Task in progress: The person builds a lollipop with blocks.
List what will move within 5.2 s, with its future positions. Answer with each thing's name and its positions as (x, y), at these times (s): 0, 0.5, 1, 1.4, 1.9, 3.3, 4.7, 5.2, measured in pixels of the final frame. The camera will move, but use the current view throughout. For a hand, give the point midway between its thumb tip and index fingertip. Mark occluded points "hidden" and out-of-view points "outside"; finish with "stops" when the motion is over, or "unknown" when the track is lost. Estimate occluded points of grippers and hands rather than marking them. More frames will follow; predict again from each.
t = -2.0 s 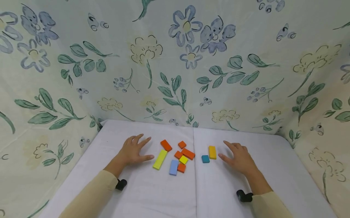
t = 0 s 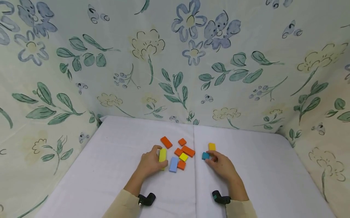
long pale yellow block: (163, 158) (173, 170) (185, 186) (186, 186) (184, 181) stops
teal square block: (206, 156) (206, 155) (206, 156) (206, 156) (205, 156) (191, 163) (186, 164) (186, 164)
left hand: (166, 156) (178, 168) (191, 184) (192, 183) (188, 177) (189, 180) stops
right hand: (210, 157) (210, 157) (210, 158) (210, 158) (210, 157) (193, 165) stops

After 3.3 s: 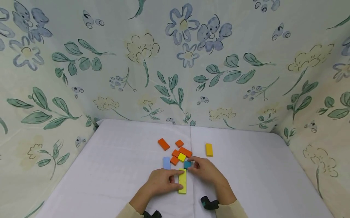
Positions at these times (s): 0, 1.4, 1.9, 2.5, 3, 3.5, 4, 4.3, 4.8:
red-orange rectangular block: (185, 152) (185, 152) (185, 152) (185, 152) (186, 152) (186, 152) (194, 156) (193, 162) (191, 161)
right hand: (190, 166) (188, 166) (188, 166) (189, 164) (192, 156) (192, 155) (201, 157) (201, 162) (198, 162)

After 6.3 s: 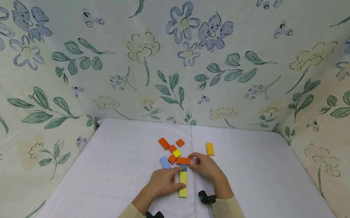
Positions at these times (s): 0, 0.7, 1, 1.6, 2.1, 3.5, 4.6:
red-orange square block: (180, 143) (180, 143) (180, 143) (180, 143) (180, 143) (186, 153) (180, 154)

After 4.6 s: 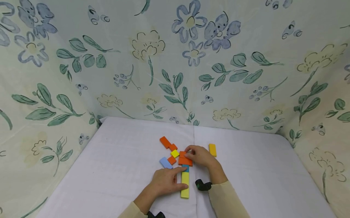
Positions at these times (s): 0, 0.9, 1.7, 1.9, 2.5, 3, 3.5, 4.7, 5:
red-orange square block: (173, 147) (173, 147) (173, 147) (173, 147) (173, 147) (173, 147) (173, 147) (190, 151) (189, 152)
right hand: (187, 155) (186, 155) (189, 155) (189, 155) (181, 149) (176, 148) (176, 148) (194, 152) (193, 153)

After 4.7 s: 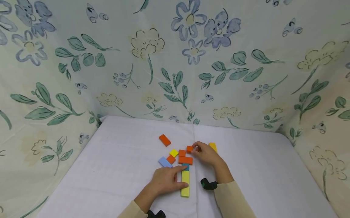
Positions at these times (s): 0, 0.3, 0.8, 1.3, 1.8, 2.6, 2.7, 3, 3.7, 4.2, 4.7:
right hand: (194, 151) (193, 152) (193, 154) (192, 154) (187, 153) (186, 153) (186, 153) (189, 152) (190, 152) (193, 149) (215, 145)

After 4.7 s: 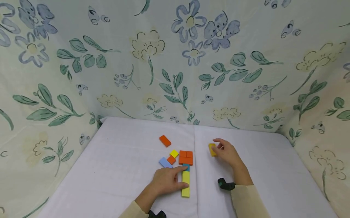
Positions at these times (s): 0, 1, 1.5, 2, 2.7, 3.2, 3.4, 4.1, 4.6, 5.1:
light blue rectangular block: (165, 163) (165, 163) (165, 163) (165, 163) (165, 163) (165, 163) (165, 163) (165, 163) (168, 170) (171, 166)
golden yellow rectangular block: (213, 150) (212, 151) (208, 151) (197, 152) stops
left hand: (192, 178) (191, 178) (192, 178) (192, 178) (192, 178) (192, 178) (191, 177) (168, 166) (171, 172) (175, 169)
right hand: (215, 145) (216, 152) (210, 152) (201, 153) stops

